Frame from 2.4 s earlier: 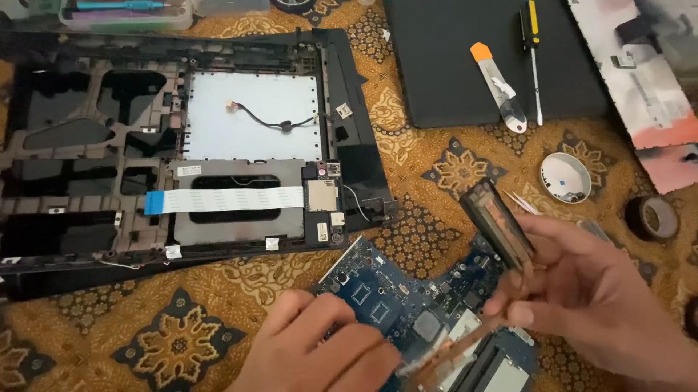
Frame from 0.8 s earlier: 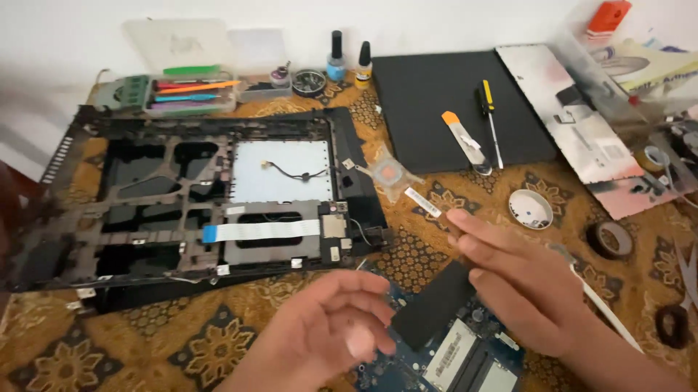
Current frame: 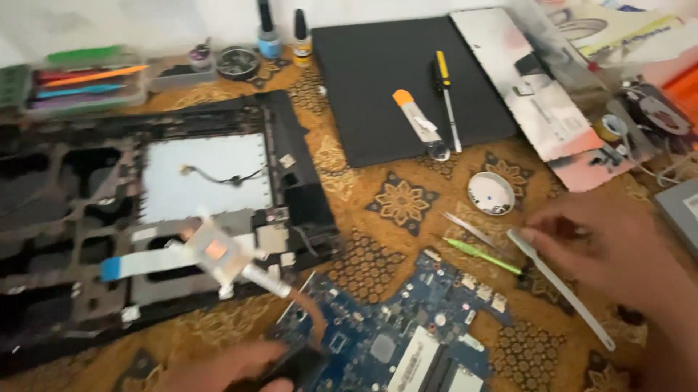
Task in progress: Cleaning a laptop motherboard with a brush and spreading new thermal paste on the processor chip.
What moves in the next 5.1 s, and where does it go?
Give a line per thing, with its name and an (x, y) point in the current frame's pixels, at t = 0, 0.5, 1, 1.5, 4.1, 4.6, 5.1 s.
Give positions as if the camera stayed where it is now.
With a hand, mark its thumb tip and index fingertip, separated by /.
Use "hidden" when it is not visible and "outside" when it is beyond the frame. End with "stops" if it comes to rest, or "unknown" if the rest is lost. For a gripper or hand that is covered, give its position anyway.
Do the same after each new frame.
copper heatsink with black fins: (286, 294) (282, 313) (293, 306) (304, 305) hidden hidden (295, 336)
white toothbrush: (561, 287) (586, 279) (502, 266) (465, 280) (493, 268) (497, 267) (488, 264)
left hand: (290, 383)/(290, 357) (272, 380)/(294, 355) (300, 370)/(300, 347) (309, 362)/(314, 343) unknown
right hand: (528, 240)/(519, 230) (570, 274)/(563, 270) (496, 329)/(473, 256) (448, 290)/(438, 228) (522, 391)/(468, 252) (510, 331)/(461, 271) (474, 322)/(459, 308)

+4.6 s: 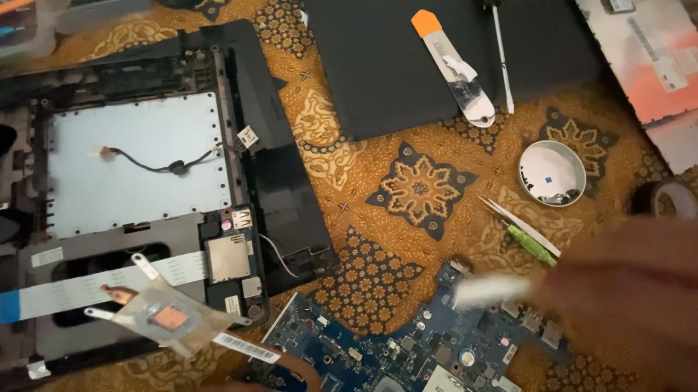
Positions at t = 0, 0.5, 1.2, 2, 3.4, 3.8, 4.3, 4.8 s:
copper heatsink with black fins: hidden (280, 348) (288, 328) (293, 329) (297, 324) (301, 325) (296, 319) (297, 319)
white toothbrush: (551, 285) (534, 271) (513, 324) (501, 326) (497, 333) (500, 347) (499, 344) (493, 339)
right hand: (562, 376)/(497, 286) (508, 351)/(488, 325) outside/(471, 303) (497, 349)/(500, 340) outside/(469, 324) outside/(463, 347) outside/(466, 348) outside/(468, 344)

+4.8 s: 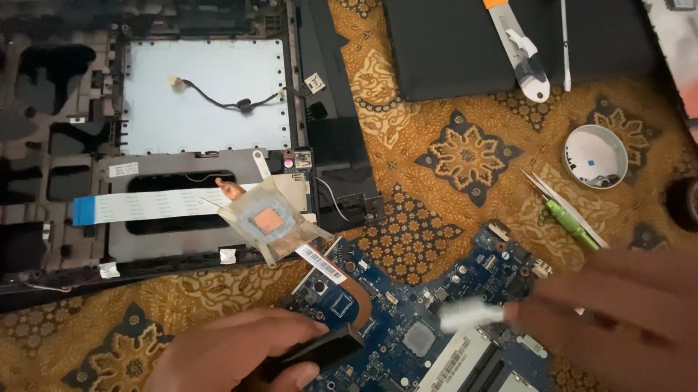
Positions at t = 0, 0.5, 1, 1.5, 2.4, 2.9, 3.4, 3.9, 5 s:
white toothbrush: (534, 311) (540, 297) (542, 288) (542, 304) (536, 312) (535, 307) (527, 294) (534, 293) (587, 256)
left hand: (311, 359)/(332, 329) (315, 360)/(333, 332) (314, 360)/(333, 329) (316, 359)/(331, 329) (314, 356)/(336, 327) (317, 361)/(334, 330) (316, 359)/(337, 331) (316, 358)/(337, 330) (319, 389)/(338, 329)
right hand: (543, 389)/(509, 315) (543, 385)/(508, 294) outside/(512, 287) (544, 383)/(513, 304) outside/(494, 309) outside/(510, 309) (546, 333)/(501, 305) outside/(508, 296) (616, 299)/(559, 261)

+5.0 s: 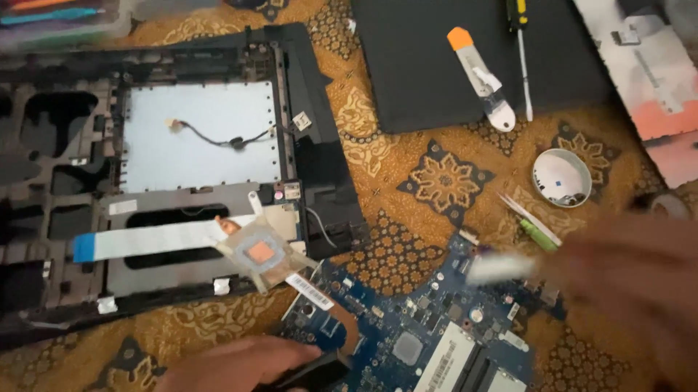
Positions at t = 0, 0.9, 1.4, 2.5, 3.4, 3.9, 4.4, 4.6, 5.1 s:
copper heatsink with black fins: (325, 304) (303, 322) (323, 309) (291, 305) (301, 297) (302, 297) (303, 301) (301, 300) (311, 298)
white toothbrush: (554, 264) (535, 276) (568, 274) (612, 304) (586, 322) (588, 330) (621, 351) (621, 365) (616, 356)
left hand: outside/(330, 347) (301, 357)/(307, 359) (285, 391)/(324, 360) (297, 348)/(304, 366) (289, 389)/(312, 350) (292, 389)/(310, 349) outside/(317, 361) outside/(316, 355) (315, 376)/(315, 340)
right hand: (583, 302)/(530, 269) (506, 270)/(524, 324) (562, 371)/(545, 260) (600, 314)/(554, 278) (574, 328)/(532, 309) (588, 350)/(535, 310) (606, 344)/(563, 329) (582, 359)/(555, 360) (581, 358)/(556, 358)

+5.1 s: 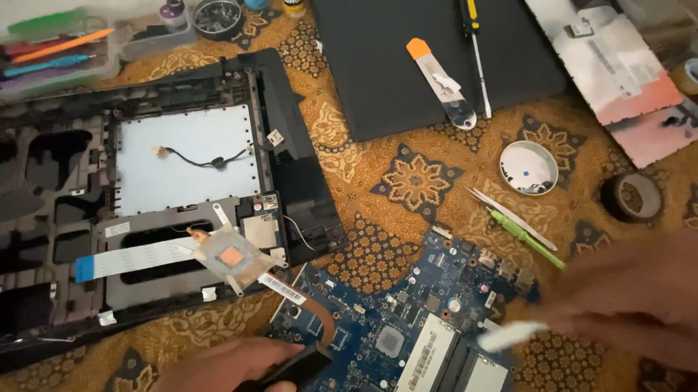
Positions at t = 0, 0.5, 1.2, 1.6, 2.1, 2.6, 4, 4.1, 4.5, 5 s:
copper heatsink with black fins: (298, 298) (299, 296) (311, 305) (418, 318) (636, 191) (464, 290) (437, 277) (444, 277) (522, 263) (472, 277)
white toothbrush: (560, 322) (618, 257) (668, 233) stops
left hand: (301, 370)/(306, 339) (294, 374)/(305, 337) outside/(309, 369) outside outside/(297, 373) outside/(362, 371) outside/(334, 378) outside/(338, 372) outside/(351, 363) outside/(338, 362)
right hand: (550, 333)/(529, 337) (625, 256)/(594, 239) (565, 277)/(556, 223) (444, 356)/(418, 340) outside/(623, 185) (502, 306)/(481, 269) (426, 236)/(416, 190) (431, 230)/(419, 191) (444, 243)/(411, 214) (451, 231)/(448, 191)

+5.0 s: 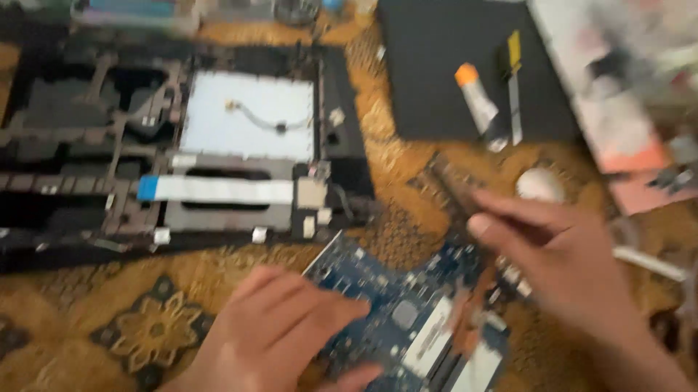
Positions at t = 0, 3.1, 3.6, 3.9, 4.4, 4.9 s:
copper heatsink with black fins: (483, 267) (483, 235) (504, 231) (443, 249) (415, 156) (456, 131)
left hand: (376, 364)/(373, 307) (384, 322)/(378, 310) (367, 370)/(365, 288) (349, 329)/(363, 248) (383, 238)/(386, 216) (427, 174)/(418, 188)
right hand: (474, 224)/(474, 194) (500, 196)/(513, 172) (437, 258)/(422, 222) (381, 255)/(376, 257) (522, 221)/(493, 236) (552, 272)/(544, 239)

